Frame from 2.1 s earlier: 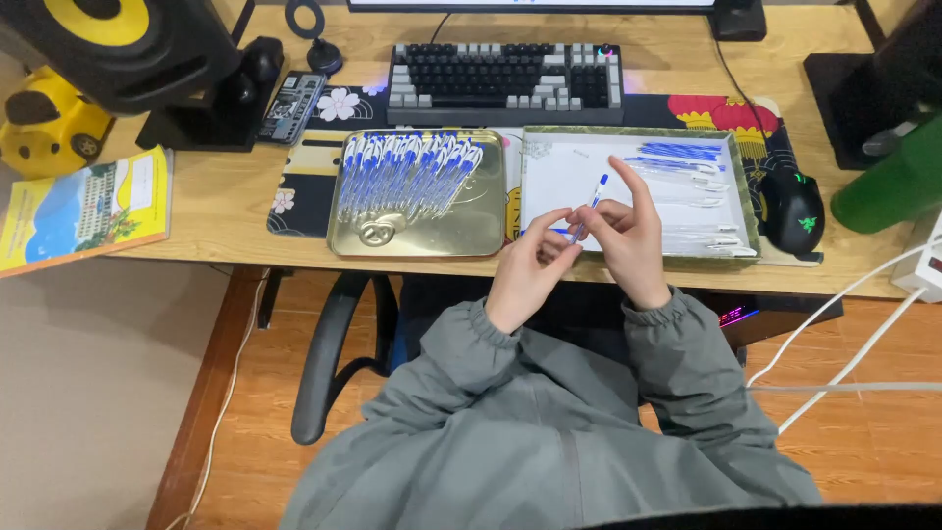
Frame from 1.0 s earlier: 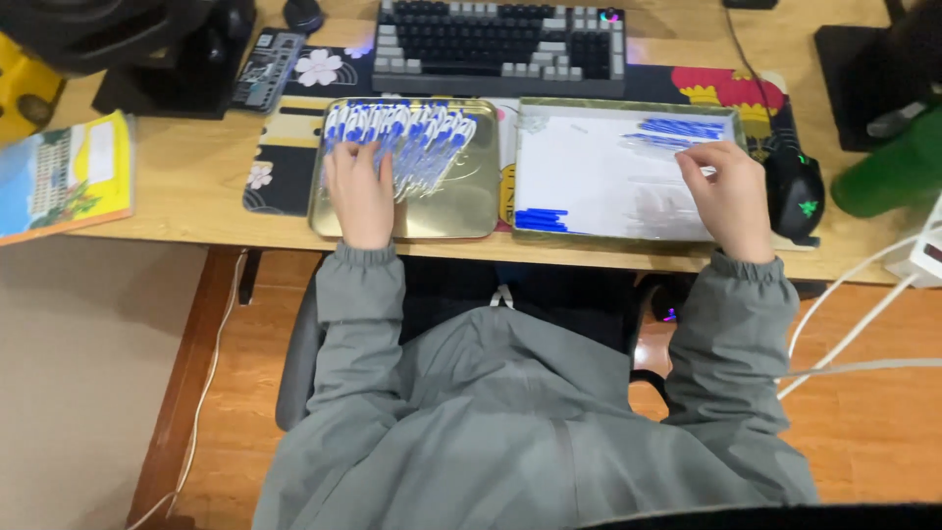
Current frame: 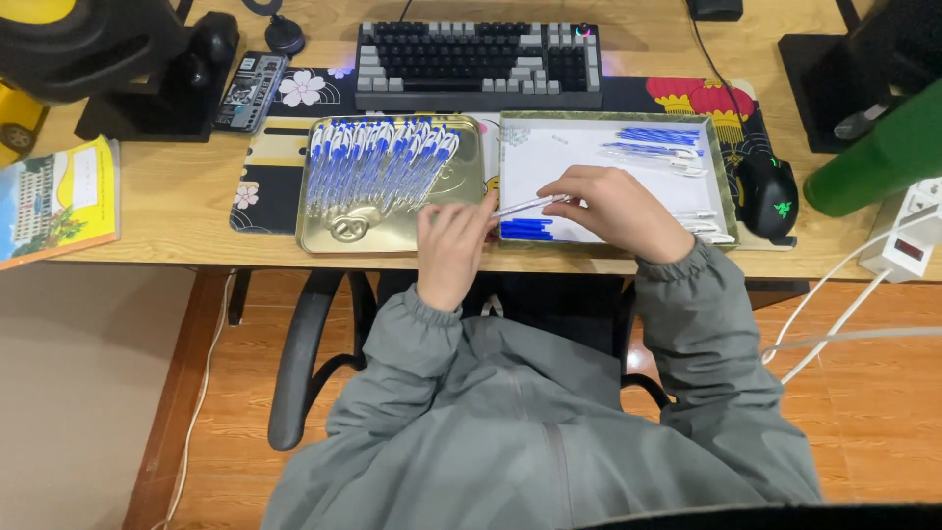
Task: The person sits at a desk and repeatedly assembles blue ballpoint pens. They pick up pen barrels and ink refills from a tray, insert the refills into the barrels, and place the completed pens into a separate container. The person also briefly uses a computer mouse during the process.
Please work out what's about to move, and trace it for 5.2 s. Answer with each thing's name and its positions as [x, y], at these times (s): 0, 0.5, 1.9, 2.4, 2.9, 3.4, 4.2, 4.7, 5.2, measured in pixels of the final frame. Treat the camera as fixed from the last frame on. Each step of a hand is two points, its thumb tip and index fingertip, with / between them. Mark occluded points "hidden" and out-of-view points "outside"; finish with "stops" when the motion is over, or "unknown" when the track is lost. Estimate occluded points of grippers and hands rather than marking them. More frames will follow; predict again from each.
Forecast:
clear pen barrel with white clip: [530, 205] [491, 207] [510, 219] [507, 219] [508, 217] [505, 221] [489, 237] [496, 238] [481, 233]
thin blue ink refill: hidden hidden hidden hidden hidden [668, 81] [596, 202] [575, 209] hidden
left hand: [491, 222]/[495, 194] [478, 218]/[491, 198] [503, 228]/[512, 210] [506, 227]/[513, 211] [507, 226]/[516, 211] [508, 229]/[509, 215] [516, 239]/[490, 244] [521, 240]/[497, 243] [510, 233]/[487, 237]
right hand: [548, 207]/[542, 197] [550, 150]/[553, 143] [534, 208]/[531, 199] [627, 139]/[627, 139] [678, 133]/[677, 139] [671, 123]/[673, 106] [604, 193]/[587, 192] [579, 206]/[568, 198] [541, 205]/[537, 200]

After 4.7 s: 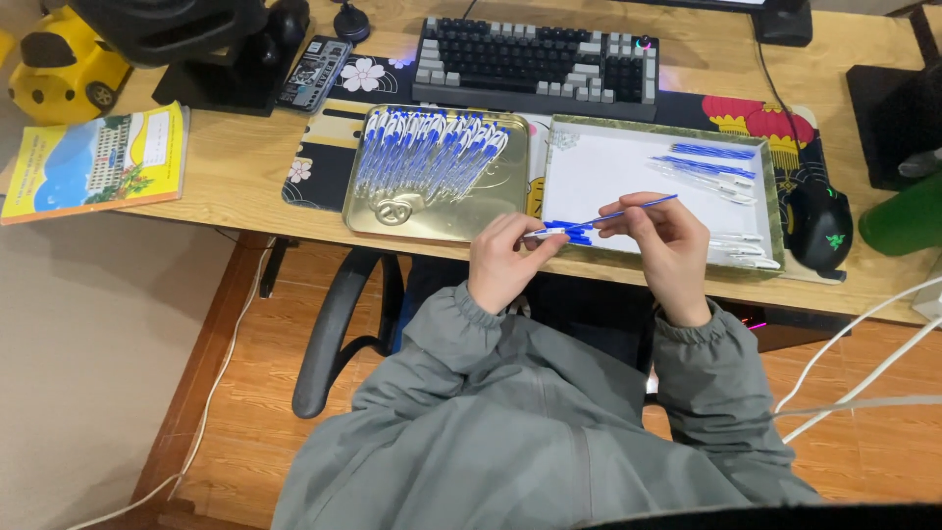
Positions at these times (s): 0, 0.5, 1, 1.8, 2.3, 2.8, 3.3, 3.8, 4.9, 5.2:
clear pen barrel with white clip: [542, 233] [527, 226] [535, 226] [552, 239] [560, 239] [558, 238] [560, 241] [559, 237] [576, 241] [551, 218]
left hand: [567, 237]/[542, 238] [556, 230]/[533, 232] [557, 229]/[535, 233] [566, 241]/[569, 234] [571, 246]/[570, 235] [566, 243]/[569, 229] [566, 245]/[568, 230] [561, 244]/[567, 226] [571, 252]/[586, 225] [539, 227]/[550, 206]
right hand: [631, 209]/[621, 200] [587, 208]/[583, 202] [579, 222]/[578, 215] [568, 243]/[567, 231] [575, 231]/[579, 216] [572, 231]/[574, 223] [569, 245]/[572, 234] [577, 245]/[578, 208] [587, 242]/[584, 233] [612, 232]/[599, 207]

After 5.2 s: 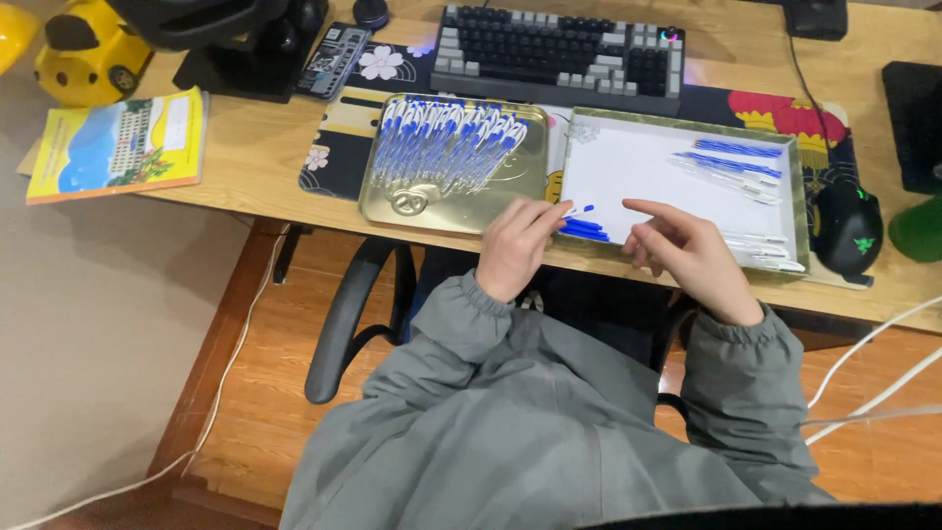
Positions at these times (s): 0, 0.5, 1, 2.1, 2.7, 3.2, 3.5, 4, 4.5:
clear pen barrel with white clip: [571, 213] [574, 213] [579, 211] [350, 105] hidden hidden hidden hidden hidden
clear pen barrel with white clip: hidden hidden hidden hidden hidden [728, 173] [639, 205] [549, 182] [538, 176]
left hand: [559, 222]/[571, 201] [561, 222]/[576, 199] [562, 221]/[580, 199] [400, 114]/[385, 105] [438, 138]/[412, 122] [503, 152]/[497, 128] [598, 227]/[631, 194] [522, 223]/[536, 183] [514, 212]/[528, 176]
right hand: [635, 229]/[622, 203] [604, 262]/[590, 208] [611, 266]/[602, 200] [700, 207]/[687, 193] [744, 193]/[747, 183] [734, 188]/[746, 180] [623, 211]/[620, 203] [584, 179]/[583, 157] [575, 167]/[577, 145]

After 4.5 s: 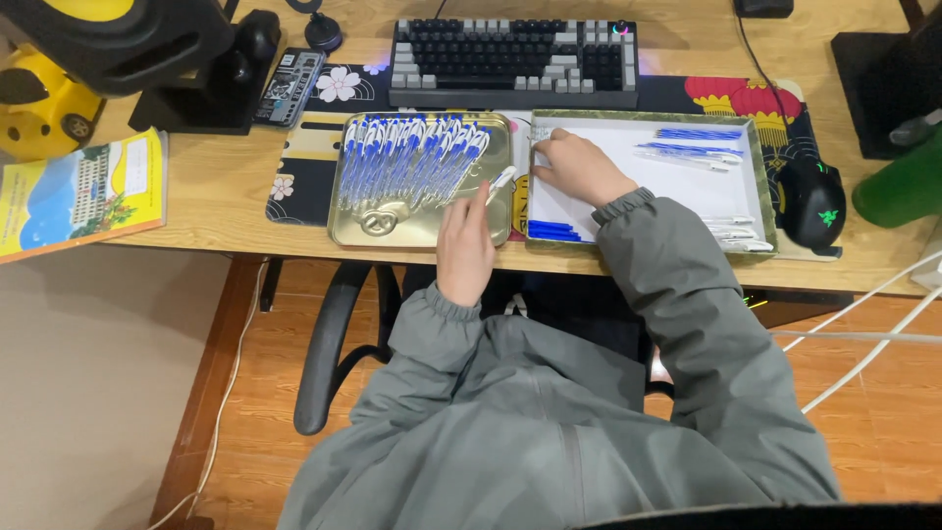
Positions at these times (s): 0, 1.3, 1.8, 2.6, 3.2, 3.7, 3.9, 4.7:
clear pen barrel with white clip: [497, 184] [522, 221] [535, 222] [544, 225] [543, 225] [537, 226] [535, 227] [531, 231]
thin blue ink refill: hidden hidden hidden hidden hidden [689, 115] [669, 163] [620, 193]
left hand: [478, 221]/[487, 185] [529, 229]/[520, 222] [535, 230]/[528, 223] [543, 234]/[538, 228] [543, 234]/[538, 226] [538, 234]/[531, 231] stops
right hand: [535, 170]/[536, 148] [559, 216]/[562, 204] [567, 213]/[569, 202] [697, 148]/[700, 148] [711, 134]/[714, 138] [685, 131]/[697, 112] [670, 172]/[659, 158] [628, 191]/[625, 183]

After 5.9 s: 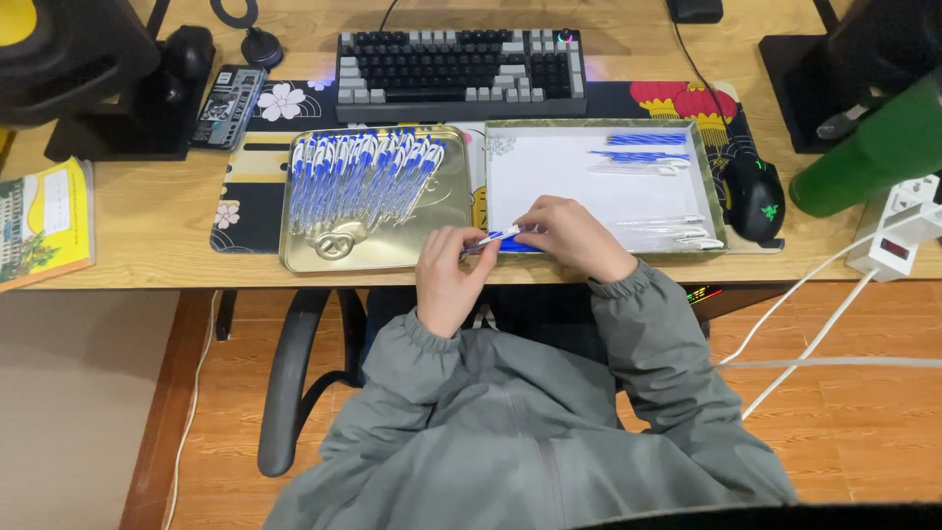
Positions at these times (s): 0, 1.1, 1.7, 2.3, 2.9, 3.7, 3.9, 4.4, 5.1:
clear pen barrel with white clip: [495, 237] [498, 213] [503, 199] [506, 209] [513, 217] [505, 154] [505, 141] [499, 162] [501, 162]
blue pen plunger: hidden [570, 204] [553, 190] [553, 208] [557, 210] [562, 153] [563, 138] [543, 141] [544, 146]
left hand: [497, 243]/[484, 241] [511, 217]/[492, 218] [519, 204]/[515, 187] [523, 213]/[506, 205] [528, 221]/[511, 215] [511, 160]/[507, 150] [504, 148]/[505, 138] [506, 168]/[507, 155] [507, 169]/[509, 156]
right hand: [520, 236]/[520, 229] [572, 199]/[559, 184] [552, 203]/[538, 175] [533, 216]/[533, 205] [545, 216]/[540, 209] [544, 157]/[545, 148] [549, 141]/[546, 131] [528, 147]/[525, 137] [526, 157]/[527, 143]

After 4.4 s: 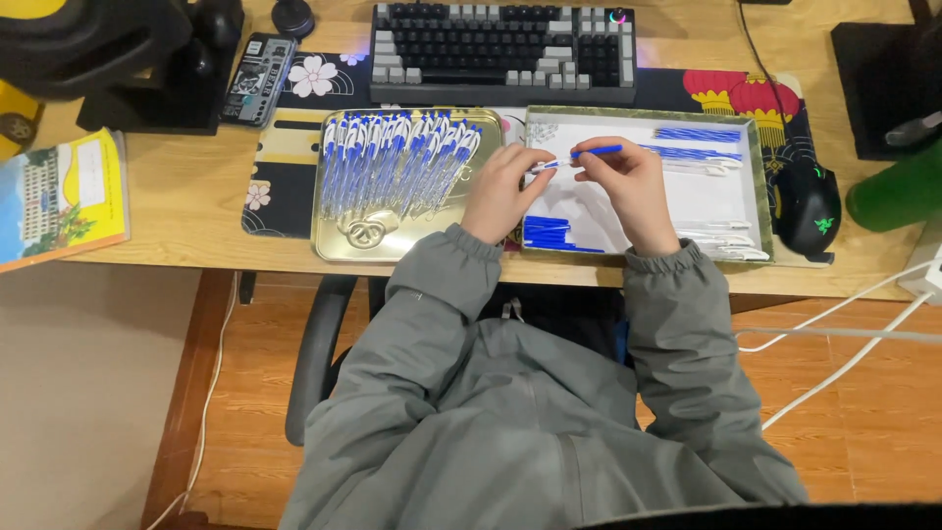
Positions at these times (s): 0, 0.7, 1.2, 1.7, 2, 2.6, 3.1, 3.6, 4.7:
clear pen barrel with white clip: [545, 166] [547, 167] [546, 167] [551, 167] [548, 166] [548, 152] [523, 136] hidden hidden
black computer mouse: [807, 206] [807, 206] [807, 206] [807, 206] [807, 206] [807, 206] [799, 202] [783, 205] [780, 204]
left hand: [551, 173]/[554, 160] [552, 175]/[556, 161] [552, 173]/[558, 159] [551, 172]/[557, 159] [551, 171]/[557, 157] [543, 160]/[549, 141] [525, 152]/[523, 130] [515, 151]/[515, 111] [498, 141]/[500, 104]
right hand: [579, 156]/[577, 144] [575, 164]/[576, 149] [570, 166]/[573, 153] [606, 142]/[607, 145] [590, 148]/[597, 148] [621, 163]/[626, 124] [779, 216]/[828, 187] [769, 222]/[804, 181] [771, 225]/[794, 180]

